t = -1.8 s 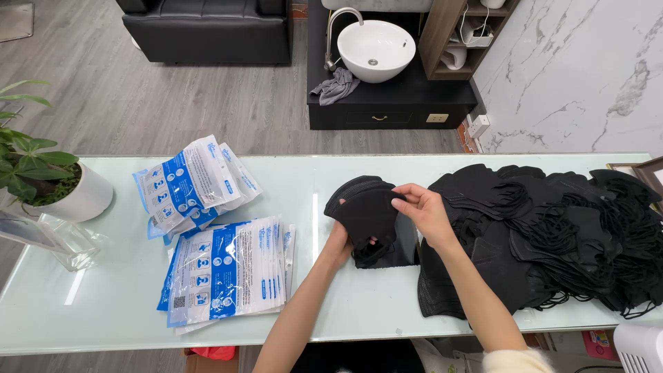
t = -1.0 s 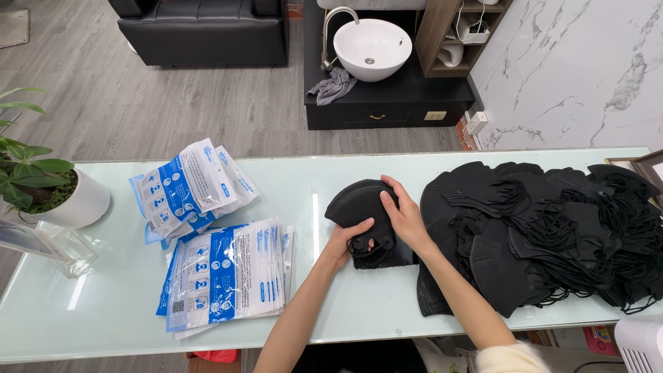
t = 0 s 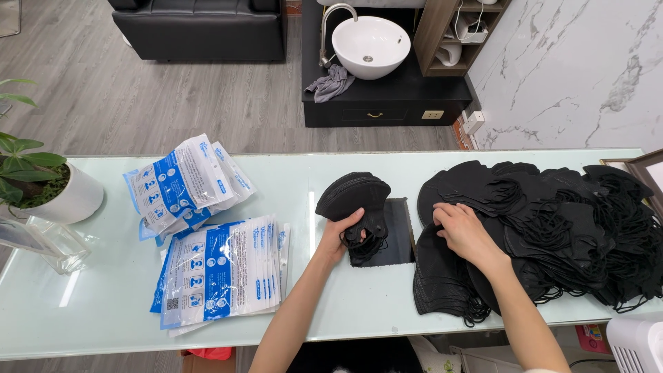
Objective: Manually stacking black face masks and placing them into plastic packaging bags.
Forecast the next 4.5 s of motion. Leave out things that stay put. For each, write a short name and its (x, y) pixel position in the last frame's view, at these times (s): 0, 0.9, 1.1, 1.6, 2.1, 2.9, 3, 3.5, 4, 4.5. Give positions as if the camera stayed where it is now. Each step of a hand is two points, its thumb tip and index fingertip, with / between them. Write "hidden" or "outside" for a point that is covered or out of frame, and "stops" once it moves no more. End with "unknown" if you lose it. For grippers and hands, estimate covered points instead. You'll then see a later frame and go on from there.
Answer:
stack of black face masks: (353, 201) (352, 196) (348, 192) (357, 200) (365, 190) (360, 206) (360, 208) (364, 210) (364, 206) (366, 203)
black face mask: (472, 259) (384, 220) (357, 215) hidden hidden hidden hidden hidden hidden hidden
left hand: (364, 210)/(357, 198) (359, 202)/(352, 197) (345, 203)/(354, 194) (363, 201)/(352, 192) (338, 197)/(327, 178) (367, 219)/(340, 186) (371, 220)/(342, 184) (372, 217)/(351, 189) (372, 216)/(350, 185) (368, 213)/(350, 189)
right hand: (441, 235)/(438, 225) (411, 201)/(414, 190) (375, 196)/(374, 188) (377, 189)/(390, 172) (372, 201)/(369, 191) (362, 214)/(370, 186) (359, 219)/(370, 181) (365, 217)/(370, 193) (374, 211)/(377, 188) (374, 212)/(375, 193)

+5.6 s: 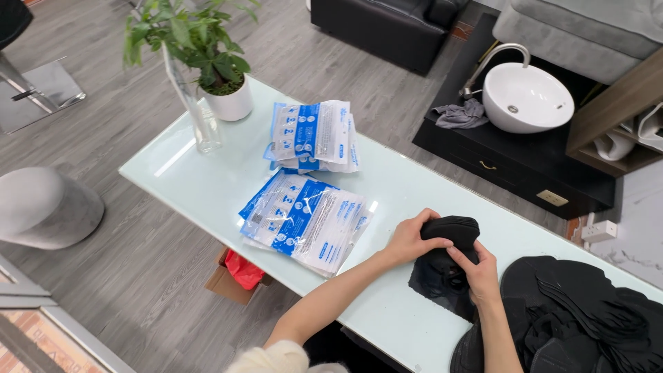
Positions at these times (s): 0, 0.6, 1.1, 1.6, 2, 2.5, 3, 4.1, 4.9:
stack of black face masks: (451, 238) (454, 235) (452, 236) (454, 234) (509, 238) (473, 233) (451, 237) (433, 263) (427, 268)
blue and white plastic bag: (305, 220) (305, 220) (306, 221) (363, 200) (425, 212) (420, 201) (420, 197) (401, 225) (393, 232)
left hand: (452, 244)/(440, 223) (338, 214)/(336, 206) (321, 227)/(329, 210) (366, 230)/(383, 221) (417, 249)/(436, 235) (423, 229)/(435, 207) (426, 224)/(439, 209) (430, 235)/(428, 237) (422, 238)/(415, 247)
right hand: (447, 246)/(455, 235) (460, 243)/(463, 234) (458, 245)/(462, 234) (457, 240)/(466, 234) (510, 240)/(520, 238) (478, 239)/(486, 235) (449, 242)/(454, 239) (437, 250)/(438, 244) (434, 250)/(429, 247)

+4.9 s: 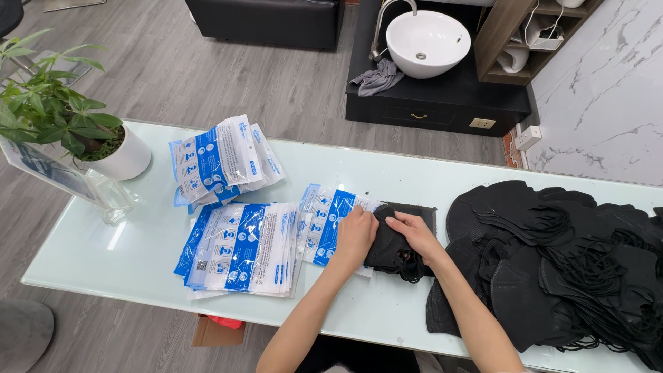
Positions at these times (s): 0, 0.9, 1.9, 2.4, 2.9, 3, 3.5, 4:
stack of black face masks: (388, 240) (387, 245) (387, 223) (401, 220) hidden hidden hidden hidden
blue and white plastic bag: (335, 227) (333, 236) (337, 207) (364, 186) (378, 213) (382, 211) (391, 209) (379, 195)
left hand: (371, 217)/(368, 227) (368, 218)/(364, 227) (374, 207)/(372, 211) (389, 216)/(381, 214) (419, 248)/(413, 237) (400, 227)/(398, 217) (390, 213)/(381, 194) (370, 201)/(366, 187)
right hand: (388, 221)/(384, 220) (385, 224)/(381, 220) (382, 223)/(383, 212) (396, 207)/(401, 199) (423, 200)/(404, 198) (392, 211)/(394, 210) (396, 202)/(390, 193) (381, 208)/(378, 195)

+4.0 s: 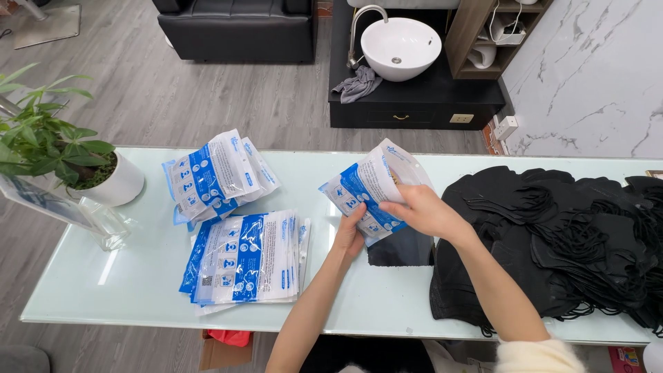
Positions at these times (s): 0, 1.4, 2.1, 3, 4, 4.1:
blue and white plastic bag: (375, 194) (392, 222) (392, 223) (393, 229) (391, 240) (392, 240)
left hand: (367, 200)/(361, 188) (368, 198)/(374, 199) (367, 199)/(374, 198) (371, 202)/(372, 200) (382, 212)/(379, 209) (383, 212)/(381, 208)
right hand: (379, 205)/(374, 193) (409, 217)/(405, 209) (422, 207)/(425, 209) (421, 207)/(426, 208) (394, 208)/(397, 211) (395, 209)/(398, 213)

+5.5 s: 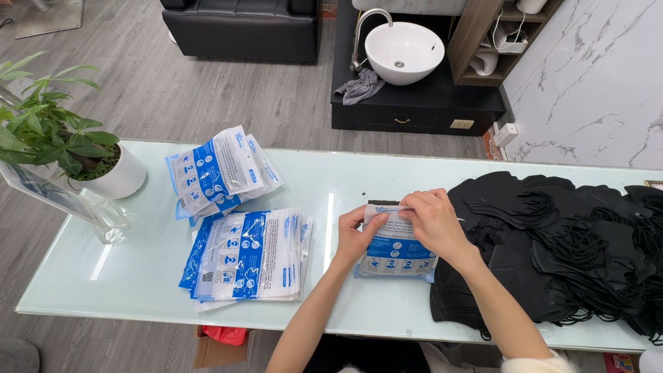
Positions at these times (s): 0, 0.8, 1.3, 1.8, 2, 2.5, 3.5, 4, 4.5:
left hand: (390, 214)/(389, 214) (391, 215)/(390, 213) (387, 215)/(388, 214) (393, 216)/(391, 214) (387, 212)/(387, 211) (380, 204)/(380, 205) (387, 211)/(385, 207) (384, 210)/(384, 207) (375, 206)/(382, 207)
right hand: (401, 211)/(401, 213) (396, 211)/(398, 214) (404, 212)/(403, 211) (401, 211)/(401, 211) (424, 210)/(424, 207) (422, 207)/(423, 207) (405, 207)/(409, 211) (394, 207)/(397, 210) (389, 207)/(389, 207)

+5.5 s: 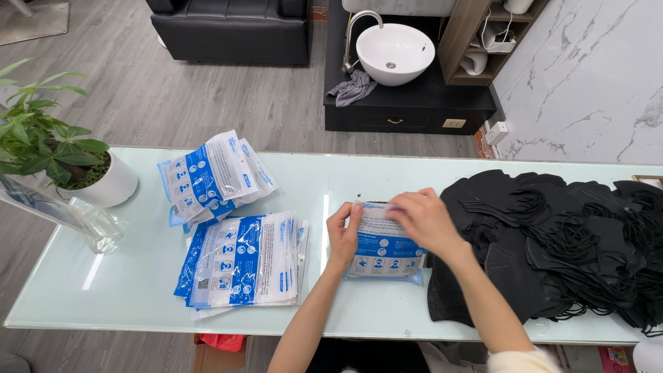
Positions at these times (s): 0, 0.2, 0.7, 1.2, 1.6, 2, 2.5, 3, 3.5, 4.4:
blue and white plastic bag: (386, 241) (382, 239) (381, 220) (398, 214) (384, 205) (153, 267) (151, 270) (210, 256) stops
black face mask: hidden hidden hidden hidden hidden hidden hidden hidden (469, 257) (390, 205)
left hand: (361, 204)/(369, 218) (357, 202)/(366, 216) (386, 219)/(377, 205) (379, 211)/(375, 189) (379, 210)/(368, 183) (176, 255)/(151, 250) (186, 268)/(148, 266) (371, 218)/(375, 213) (390, 217)/(395, 214) (361, 219)/(376, 211)
right hand: (388, 212)/(388, 210) (418, 210)/(418, 211) (434, 191)/(437, 191) (452, 190)/(448, 199) (436, 193)/(430, 187) (431, 194)/(422, 197) (427, 202)/(420, 203) (396, 219)/(392, 213) (460, 250)/(451, 230) (419, 196)/(426, 193)

